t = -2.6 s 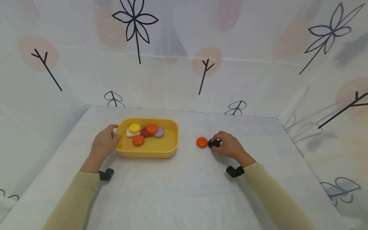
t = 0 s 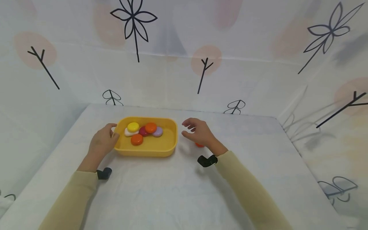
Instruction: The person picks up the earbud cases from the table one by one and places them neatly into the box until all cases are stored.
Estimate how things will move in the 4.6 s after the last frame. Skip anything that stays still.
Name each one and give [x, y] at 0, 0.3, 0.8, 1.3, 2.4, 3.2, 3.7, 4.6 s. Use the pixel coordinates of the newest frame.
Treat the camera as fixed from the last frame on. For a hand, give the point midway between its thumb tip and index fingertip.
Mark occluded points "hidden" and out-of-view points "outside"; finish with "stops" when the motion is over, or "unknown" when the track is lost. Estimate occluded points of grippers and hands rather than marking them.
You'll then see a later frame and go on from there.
right hand: [188, 129] [181, 130] [171, 130] [161, 130] [152, 127] [153, 129] stops

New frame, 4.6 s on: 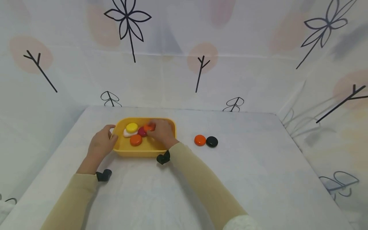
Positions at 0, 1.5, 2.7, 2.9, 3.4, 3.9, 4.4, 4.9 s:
orange earbud case: [149, 128] [146, 126] [146, 125] [148, 125] [152, 126] [156, 125] [161, 126] [169, 126]
right hand: [153, 129] [149, 127] [150, 125] [151, 126] [155, 126] [159, 126] [165, 126] [174, 127]

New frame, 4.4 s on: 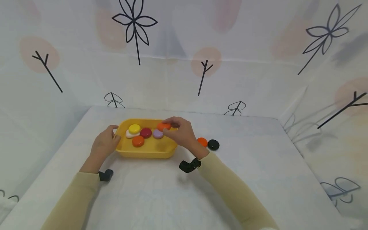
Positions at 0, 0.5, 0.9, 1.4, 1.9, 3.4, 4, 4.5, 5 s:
orange earbud case: [164, 127] [172, 128] [179, 130] [186, 133] [198, 134] [224, 139] [226, 142] stops
right hand: [168, 127] [177, 129] [183, 130] [191, 134] [204, 134] [229, 139] [230, 143] stops

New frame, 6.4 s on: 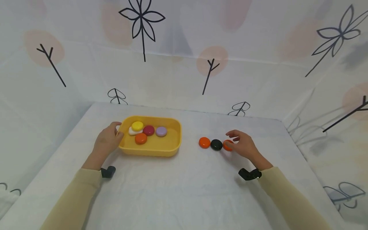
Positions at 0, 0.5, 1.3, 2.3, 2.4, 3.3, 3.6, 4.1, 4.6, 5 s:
right hand: [232, 139] [225, 135] [204, 130] [181, 130] [179, 129] [166, 130] [163, 131] stops

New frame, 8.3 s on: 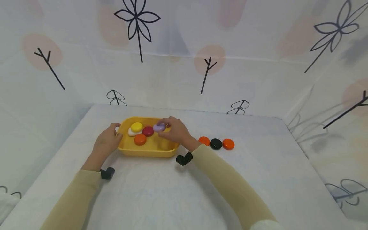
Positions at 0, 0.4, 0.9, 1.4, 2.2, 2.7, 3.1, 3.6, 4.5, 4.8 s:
lavender earbud case: [159, 128] [160, 129] [162, 129] [166, 129] [180, 128] [190, 128] [197, 129] [205, 129] [221, 133] [225, 135]
right hand: [163, 130] [164, 131] [167, 132] [171, 131] [184, 129] [195, 129] [201, 130] [210, 131] [226, 134] [230, 136]

